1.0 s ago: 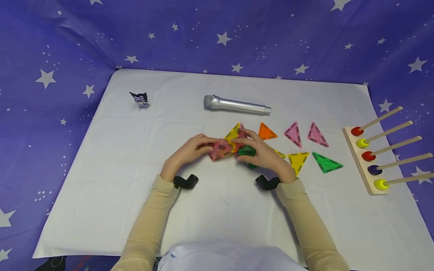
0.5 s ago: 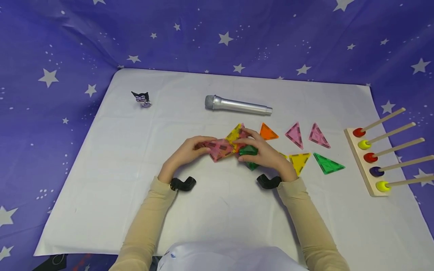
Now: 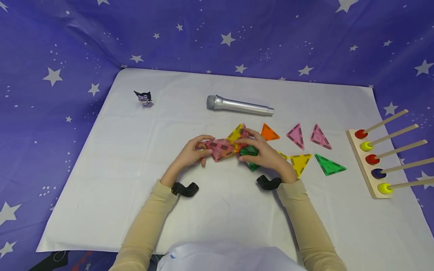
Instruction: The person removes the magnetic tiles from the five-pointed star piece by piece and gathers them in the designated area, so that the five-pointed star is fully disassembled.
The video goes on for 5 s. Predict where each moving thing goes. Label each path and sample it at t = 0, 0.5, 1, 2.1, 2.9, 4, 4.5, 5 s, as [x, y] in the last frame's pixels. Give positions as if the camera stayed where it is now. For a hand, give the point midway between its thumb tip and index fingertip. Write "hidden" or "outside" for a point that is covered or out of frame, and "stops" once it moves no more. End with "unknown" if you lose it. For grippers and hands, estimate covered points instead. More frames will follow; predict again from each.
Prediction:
pink triangular magnetic tile: [217, 151] [218, 150] [217, 150] [215, 152] [198, 142] [203, 129] stops
left hand: [212, 145] [211, 148] [210, 147] [208, 149] [189, 138] [195, 124] [207, 137] [218, 145]

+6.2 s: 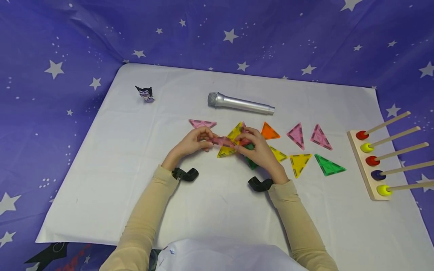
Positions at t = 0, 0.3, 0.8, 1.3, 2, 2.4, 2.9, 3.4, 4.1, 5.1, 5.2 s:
pink triangular magnetic tile: [222, 142] [223, 141] [223, 141] [224, 141] [223, 141] [222, 140] [222, 140] [216, 138] [217, 139] [174, 123] [173, 125]
left hand: [211, 142] [215, 138] [214, 139] [216, 140] [214, 139] [213, 138] [212, 138] [207, 137] [207, 137] [165, 122] [164, 122]

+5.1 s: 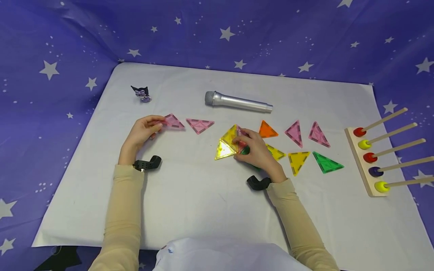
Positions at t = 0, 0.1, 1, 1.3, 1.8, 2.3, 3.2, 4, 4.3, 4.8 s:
yellow equilateral magnetic tile: [224, 151] [224, 151] [224, 151] [225, 149] [224, 149] [221, 149] [153, 121] [141, 120] stops
left hand: [162, 122] [161, 122] [201, 138] [221, 147] [221, 149] [218, 149] [148, 121] [134, 119] [142, 112] [212, 133]
right hand: [233, 150] [233, 150] [235, 150] [235, 150] [235, 149] [235, 148] [234, 147] [236, 145] [237, 142] [237, 141]

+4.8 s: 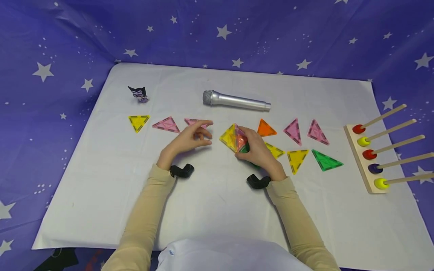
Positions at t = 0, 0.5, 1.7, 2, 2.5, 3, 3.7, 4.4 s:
yellow right-angled magnetic tile: [229, 138] [229, 138] [229, 137] [228, 138] [215, 138] [196, 148] [194, 154] [194, 154]
left hand: [210, 133] [223, 136] [228, 138] [226, 140] [212, 139] [193, 148] [198, 141] [233, 130]

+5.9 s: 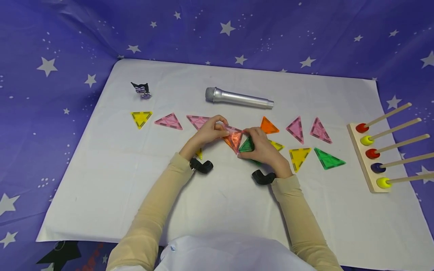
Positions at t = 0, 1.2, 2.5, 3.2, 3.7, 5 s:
pink triangular magnetic tile: [234, 137] [226, 132] [166, 143] stops
orange triangular magnetic tile: [232, 142] [232, 142] [232, 142] [232, 142] [233, 145] [191, 138]
left hand: [228, 129] [217, 126] [157, 135] [184, 134] [227, 143] [183, 134]

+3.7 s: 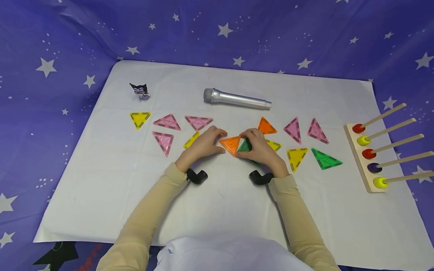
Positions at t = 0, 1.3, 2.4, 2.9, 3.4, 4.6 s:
orange triangular magnetic tile: [231, 145] [189, 138] [140, 141] stops
yellow triangular magnetic tile: [273, 145] [273, 145] [273, 145] [273, 145] [273, 145] [263, 145]
left hand: [225, 143] [181, 134] [125, 135] [140, 130] [213, 145] [241, 149]
right hand: [237, 146] [236, 147] [236, 147] [237, 147] [248, 151] [254, 155]

